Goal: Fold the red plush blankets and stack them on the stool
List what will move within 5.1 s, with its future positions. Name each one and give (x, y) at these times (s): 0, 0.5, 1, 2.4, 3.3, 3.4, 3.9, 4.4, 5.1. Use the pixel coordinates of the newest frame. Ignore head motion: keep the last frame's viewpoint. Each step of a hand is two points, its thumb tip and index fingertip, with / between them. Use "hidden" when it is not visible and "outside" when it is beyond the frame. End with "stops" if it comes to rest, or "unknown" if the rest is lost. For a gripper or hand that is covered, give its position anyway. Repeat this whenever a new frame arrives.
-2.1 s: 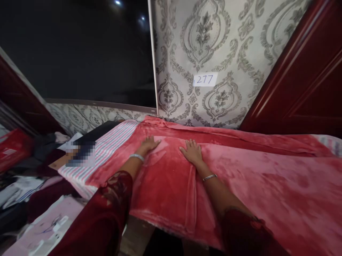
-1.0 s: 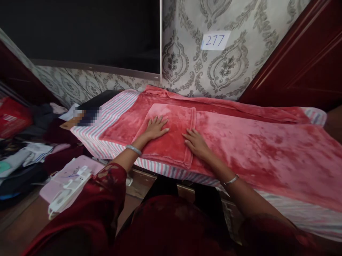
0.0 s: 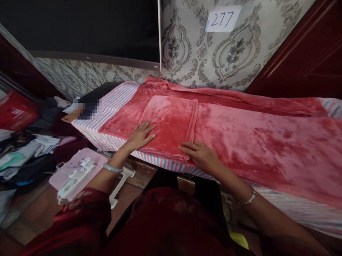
red plush blanket: (229, 139) (227, 139) (221, 140) stops
left hand: (155, 135)/(156, 125) (157, 137)/(156, 124) (162, 149)/(162, 133) (161, 129)/(156, 117) (160, 130)/(155, 116) (159, 128)/(155, 116) (169, 114)/(167, 106) (169, 114)/(167, 106) (168, 106)/(165, 100)
right hand: (190, 153)/(179, 148) (189, 145)/(180, 139) (166, 150)/(168, 133) (163, 127)/(167, 115) (165, 129)/(169, 117) (167, 127)/(170, 116) (176, 114)/(181, 107) (177, 113)/(181, 106) unknown

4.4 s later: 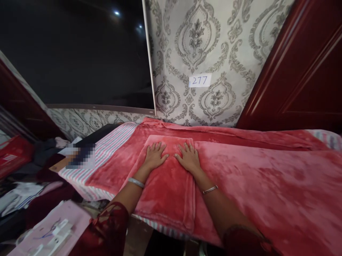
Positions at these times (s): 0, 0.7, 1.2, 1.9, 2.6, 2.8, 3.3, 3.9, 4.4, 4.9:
red plush blanket: (227, 186) (227, 186) (227, 186) (227, 186) (227, 186) (227, 186) (227, 186) (227, 186) (227, 186) (217, 187)
left hand: (167, 156)/(165, 146) (166, 146)/(163, 139) (165, 145)/(162, 138) unknown

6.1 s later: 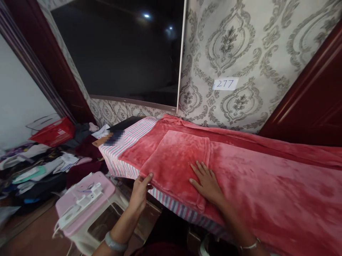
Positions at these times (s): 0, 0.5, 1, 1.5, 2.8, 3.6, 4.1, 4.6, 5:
red plush blanket: (235, 179) (229, 180) (217, 172) (209, 161) (195, 168) (196, 162) (196, 162) (200, 161) (205, 159)
left hand: (155, 172)/(153, 173) (154, 171)/(152, 170) (155, 170)/(155, 171) (146, 160)/(146, 157) (160, 166)/(163, 165) (167, 156)/(169, 147) unknown
right hand: (191, 179)/(191, 165) (194, 140)/(193, 134) (191, 142)/(191, 142) (197, 119)/(199, 118) (183, 135)/(182, 130) (175, 137)/(179, 132) (213, 154)/(214, 146) outside outside

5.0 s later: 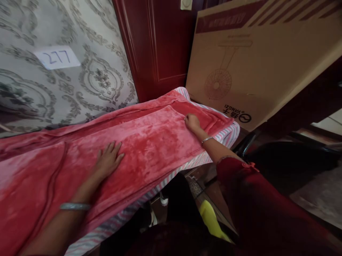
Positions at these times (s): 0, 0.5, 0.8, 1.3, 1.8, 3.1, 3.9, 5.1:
red plush blanket: (99, 171) (99, 169) (104, 167) (109, 160) (110, 159) (88, 178) (48, 204) (41, 205)
left hand: (121, 154)/(119, 144) (115, 147)/(116, 141) (112, 134)/(111, 132) (109, 129)/(110, 132) (110, 128)/(109, 130) (156, 172)/(155, 157) (94, 156)/(100, 151) (90, 146)/(87, 134)
right hand: (185, 119)/(185, 119) (179, 117)/(181, 120) (170, 112)/(172, 115) (169, 110)/(170, 112) (180, 118)/(182, 121) (195, 134)/(194, 134) (112, 188)/(99, 176) (92, 213)/(74, 207)

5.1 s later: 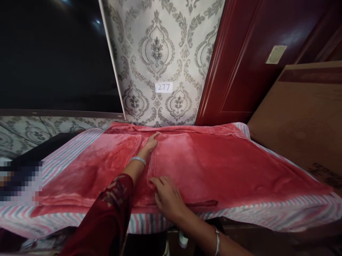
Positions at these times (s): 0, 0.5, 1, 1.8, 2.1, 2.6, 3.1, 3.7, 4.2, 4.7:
left hand: (159, 142)/(159, 133) (157, 145)/(154, 137) (156, 175)/(150, 155) (146, 190)/(146, 179) (149, 190)/(150, 174) (151, 181)/(152, 176) (153, 170)/(155, 167) (157, 197)/(155, 182) (152, 179)/(157, 170) (147, 190)/(151, 188)
right hand: (158, 193)/(148, 181) (159, 194)/(154, 182) (213, 200)/(212, 182) (202, 204)/(197, 192) (199, 199)/(193, 190) (200, 196)/(195, 187) (204, 187)/(202, 186) (208, 192)/(204, 188) (208, 190)/(205, 188) (209, 197)/(204, 195)

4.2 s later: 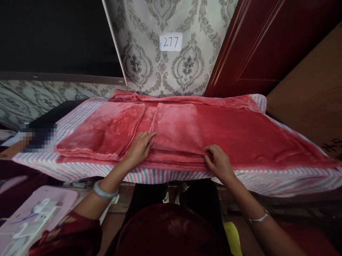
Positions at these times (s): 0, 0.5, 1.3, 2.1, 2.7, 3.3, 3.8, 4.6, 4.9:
left hand: (152, 142)/(157, 135) (147, 150)/(152, 150) (142, 156)/(150, 152) (149, 145)/(149, 140) (148, 142)/(148, 133) (157, 114)/(159, 107) (155, 116)/(157, 109) (158, 150)/(156, 138) (157, 151)/(156, 138)
right hand: (205, 154)/(202, 153) (205, 160)/(200, 158) (200, 153)/(198, 154) (154, 162)/(151, 149) (152, 159)/(148, 147) (152, 156)/(144, 144) (147, 158)/(142, 147) (182, 158)/(180, 147) (181, 133)/(180, 124)

